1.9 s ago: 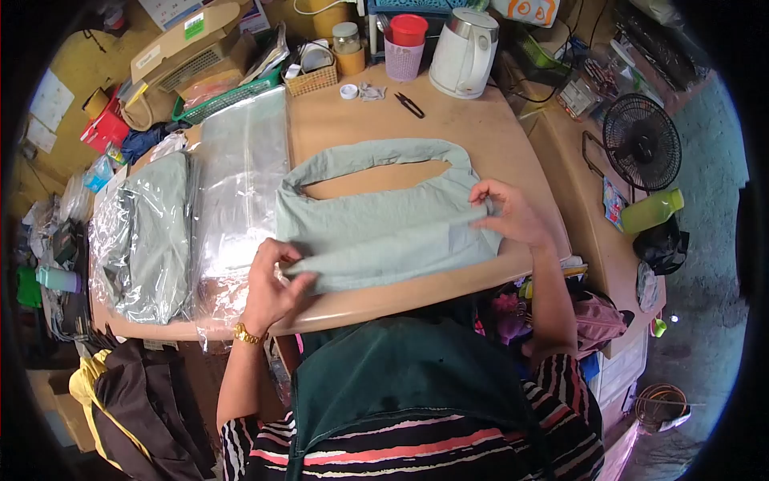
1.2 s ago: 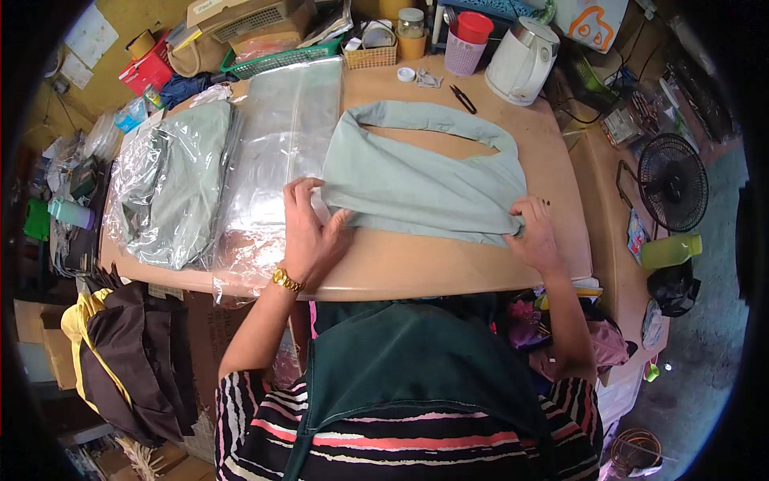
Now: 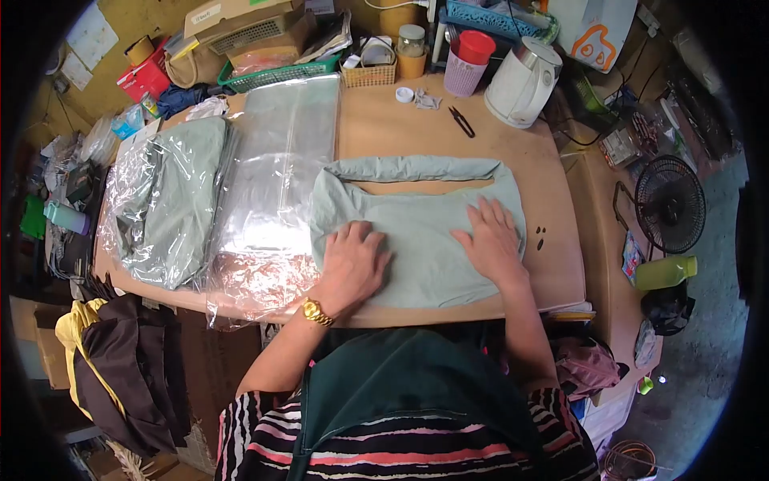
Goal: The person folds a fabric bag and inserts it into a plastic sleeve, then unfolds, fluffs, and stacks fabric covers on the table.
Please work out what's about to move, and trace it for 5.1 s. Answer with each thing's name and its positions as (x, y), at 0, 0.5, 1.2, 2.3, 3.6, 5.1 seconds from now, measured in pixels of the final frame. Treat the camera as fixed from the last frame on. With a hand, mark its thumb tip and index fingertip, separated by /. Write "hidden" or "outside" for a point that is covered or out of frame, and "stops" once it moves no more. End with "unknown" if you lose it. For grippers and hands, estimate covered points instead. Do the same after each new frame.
pale green fabric shoulder bag: (418, 244) (437, 246) (439, 247) (421, 251) (434, 249) (392, 252)
left hand: (387, 264)/(379, 224) (422, 259)/(417, 215) (425, 257)/(417, 212) (342, 240)/(338, 244) (329, 280)/(296, 256) (362, 279)/(360, 269)
right hand: (457, 235)/(473, 203) (443, 130)/(442, 128) (528, 267)/(526, 252) (499, 268)/(504, 259) (534, 266)/(542, 265) (380, 245)/(387, 225)

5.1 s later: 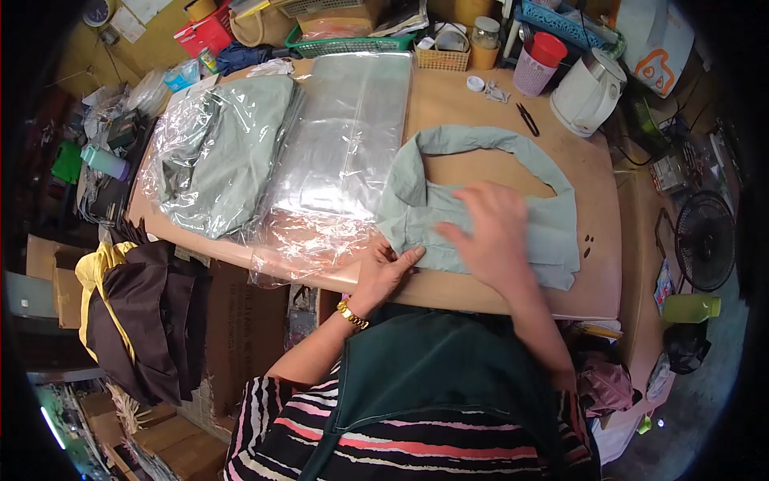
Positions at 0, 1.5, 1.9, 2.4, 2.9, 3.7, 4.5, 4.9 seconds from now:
pale green fabric shoulder bag: (457, 231) (429, 223) (471, 246) (480, 244) (481, 239) (495, 242) (492, 235) (481, 230)
left hand: (420, 254)/(418, 245) (392, 223)/(372, 213) (383, 253)/(381, 242) (373, 262)/(382, 250) (449, 248)/(439, 196) (472, 282)/(478, 217) (439, 265)/(452, 250) (451, 213)/(438, 165)
right hand: (450, 220)/(460, 202) (422, 261)/(443, 233) (550, 291)/(561, 277) (553, 294)/(555, 282) (506, 272)/(534, 237) (591, 285)/(590, 280) (551, 287)/(549, 280) (514, 226)/(536, 200)

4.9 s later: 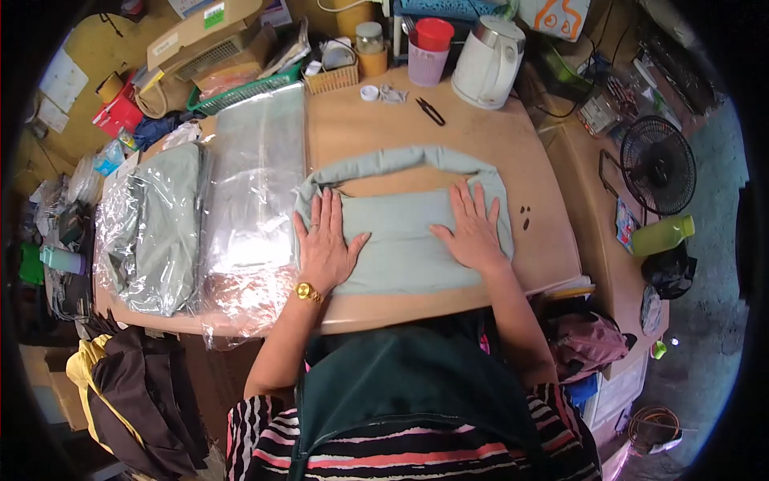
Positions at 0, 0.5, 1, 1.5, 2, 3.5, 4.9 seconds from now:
pale green fabric shoulder bag: (401, 240) (404, 249) (396, 249) (398, 236) (397, 247) (408, 227) (398, 257)
left hand: (366, 233)/(339, 192) (385, 251)/(355, 204) (385, 252)/(347, 206) (296, 202)/(292, 202) (295, 205)/(282, 184) (291, 238)/(293, 232) (299, 260)/(270, 245)
right hand: (436, 225)/(453, 191) (425, 245)/(443, 200) (415, 268)/(425, 219) (498, 206)/(496, 189) (492, 189)/(504, 165) (495, 223)/(485, 213) (504, 275)/(476, 238)

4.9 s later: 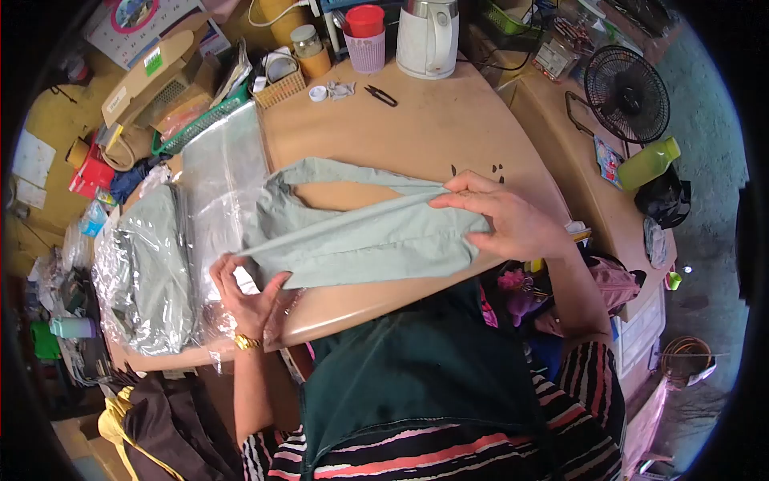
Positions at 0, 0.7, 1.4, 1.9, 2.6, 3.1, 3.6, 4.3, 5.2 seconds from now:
pale green fabric shoulder bag: (367, 243) (381, 227) (405, 216) (402, 225) (363, 252) (365, 254) (353, 239) (369, 234) (375, 244)
left hand: (279, 269)/(247, 261) (396, 175)/(390, 170) (411, 173)/(405, 151) (326, 310)/(319, 276) (270, 260)/(276, 267) (305, 293)/(284, 258) (299, 285)/(292, 259) (342, 272)/(313, 220) (195, 189)/(204, 188)
right hand: (478, 237)/(437, 206) (427, 220)/(436, 224) (460, 206)/(451, 218) (490, 235)/(499, 183) (467, 182)/(467, 189) (465, 207)/(471, 202) (462, 236)/(456, 211) (437, 144)/(448, 127) (451, 68)/(426, 69)

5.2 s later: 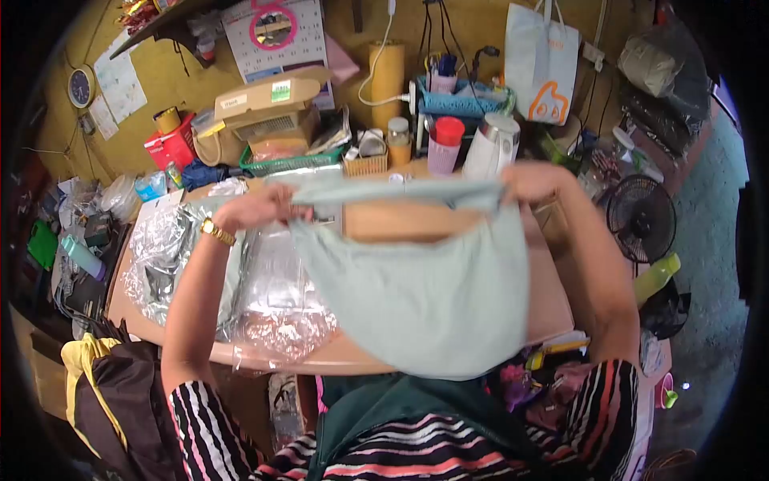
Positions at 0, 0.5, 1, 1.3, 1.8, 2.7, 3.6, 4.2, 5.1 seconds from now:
pale green fabric shoulder bag: (427, 301) (410, 186) (412, 268) (411, 265) (397, 259) (401, 253) (395, 248) (409, 262) (432, 266)
left hand: (308, 212)/(309, 215) (286, 210)/(284, 189) (346, 260)/(332, 234) (348, 238)/(342, 244) (320, 232)/(331, 237) (341, 280)/(320, 286) (324, 278)/(312, 286) (332, 302)/(317, 313) (397, 318)/(389, 312)
right hand: (507, 191)/(490, 188) (541, 143)/(520, 127) (482, 232)/(481, 229) (474, 233)/(474, 231) (459, 247)/(460, 251) (486, 274)/(485, 287) (470, 264)/(465, 267) (487, 260)/(484, 260) (502, 289)/(502, 279)

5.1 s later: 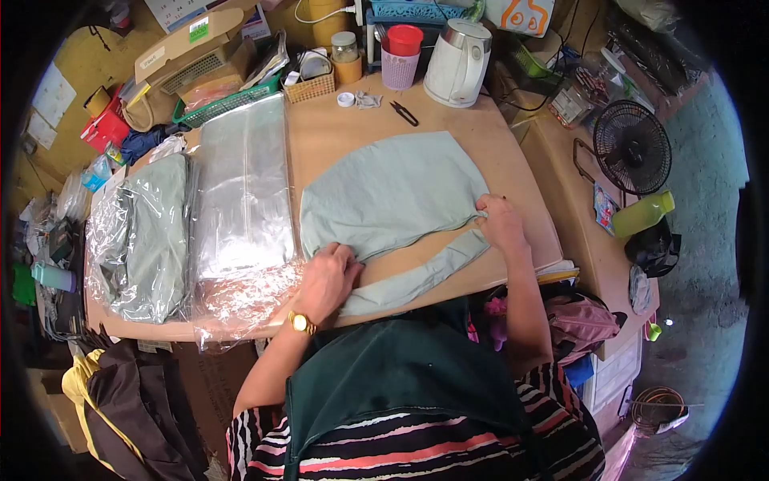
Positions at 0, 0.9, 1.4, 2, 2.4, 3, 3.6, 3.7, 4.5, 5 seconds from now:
pale green fabric shoulder bag: (394, 195) (362, 192) (369, 214) (366, 214) (328, 106) (360, 236) (348, 235) stops
left hand: (358, 263)/(348, 258) (343, 292)/(337, 274) (288, 203)/(271, 190) (279, 201)/(279, 216) (197, 104)/(207, 102) (376, 215)/(372, 164) (337, 282)/(327, 265) (346, 276)/(336, 258) (301, 287)/(299, 275) (380, 311)/(379, 284)
right hand: (480, 217)/(480, 205) (453, 258)/(454, 256) (438, 152)/(432, 152) (417, 155)/(419, 157) (479, 59)/(480, 64) (441, 264)/(445, 247) (430, 239)/(436, 228) (429, 239)/(436, 230) (454, 203)/(464, 187) (392, 255)/(392, 243)

